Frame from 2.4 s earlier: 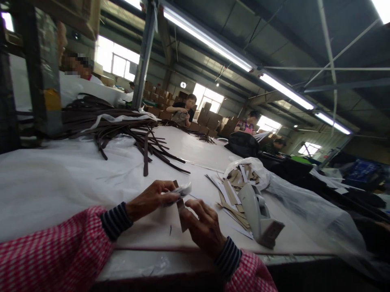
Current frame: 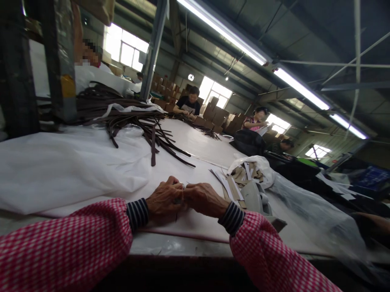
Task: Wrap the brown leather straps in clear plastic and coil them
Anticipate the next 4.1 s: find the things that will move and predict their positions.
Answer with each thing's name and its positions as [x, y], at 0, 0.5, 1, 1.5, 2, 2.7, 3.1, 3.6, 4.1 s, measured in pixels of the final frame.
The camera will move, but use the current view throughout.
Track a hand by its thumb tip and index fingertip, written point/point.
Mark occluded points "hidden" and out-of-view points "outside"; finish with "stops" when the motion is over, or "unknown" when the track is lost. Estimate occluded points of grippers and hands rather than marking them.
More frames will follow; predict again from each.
coiled strap in clear plastic: [182, 193] [184, 197] [186, 196] [184, 189] [184, 188] [184, 185] [184, 179] stops
small paper band: [184, 204] [182, 206] [184, 204] [185, 193] [185, 191] [185, 188] [184, 180] stops
left hand: [186, 208]/[188, 202] [183, 208]/[181, 205] [183, 206]/[183, 205] [182, 195]/[183, 194] [182, 194]/[182, 193] [184, 190]/[183, 191] [183, 185]/[182, 187] [182, 185]/[179, 187] [184, 181]/[178, 186]
right hand: [187, 200]/[182, 204] [189, 219]/[182, 205] [191, 230]/[188, 205] [285, 216]/[281, 220] [281, 215]/[283, 218] [279, 226]/[284, 233] [258, 224]/[261, 231] [185, 182]/[188, 191] [185, 179]/[187, 191]

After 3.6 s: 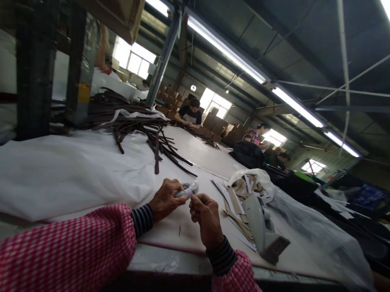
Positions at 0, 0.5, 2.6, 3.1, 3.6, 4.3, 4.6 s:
brown leather strap: [157, 152] [157, 152] [157, 152] [157, 152] [159, 144] [185, 173] [180, 170]
right hand: [192, 194]/[194, 203] [191, 190]/[192, 202] [187, 205]/[188, 209] [188, 204]/[188, 209] [186, 204]/[188, 209] [195, 197]/[194, 191] [182, 206]/[179, 203]

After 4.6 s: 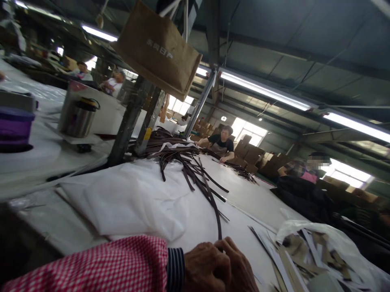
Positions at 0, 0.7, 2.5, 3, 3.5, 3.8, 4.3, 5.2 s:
brown leather strap: [214, 208] [226, 217] hidden hidden [218, 204] [223, 215] [225, 205] [227, 188]
clear plastic sleeve: [175, 146] [175, 146] [175, 146] [186, 148] [212, 192] [219, 198] [192, 172] [203, 188]
left hand: outside/[228, 291] [227, 262]/[228, 259] unknown
right hand: [216, 259]/[213, 253] [226, 246]/[226, 254] unknown

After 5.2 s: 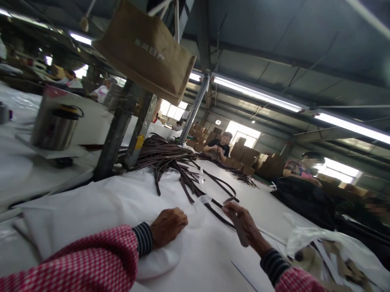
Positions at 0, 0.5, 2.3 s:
brown leather strap: [230, 200] [221, 208] hidden
clear plastic sleeve: [203, 199] [207, 199] [211, 205]
left hand: [183, 225]/[185, 229] [178, 226]/[191, 224] [188, 225]/[186, 229]
right hand: [227, 208]/[227, 211] [216, 238]/[207, 237] unknown

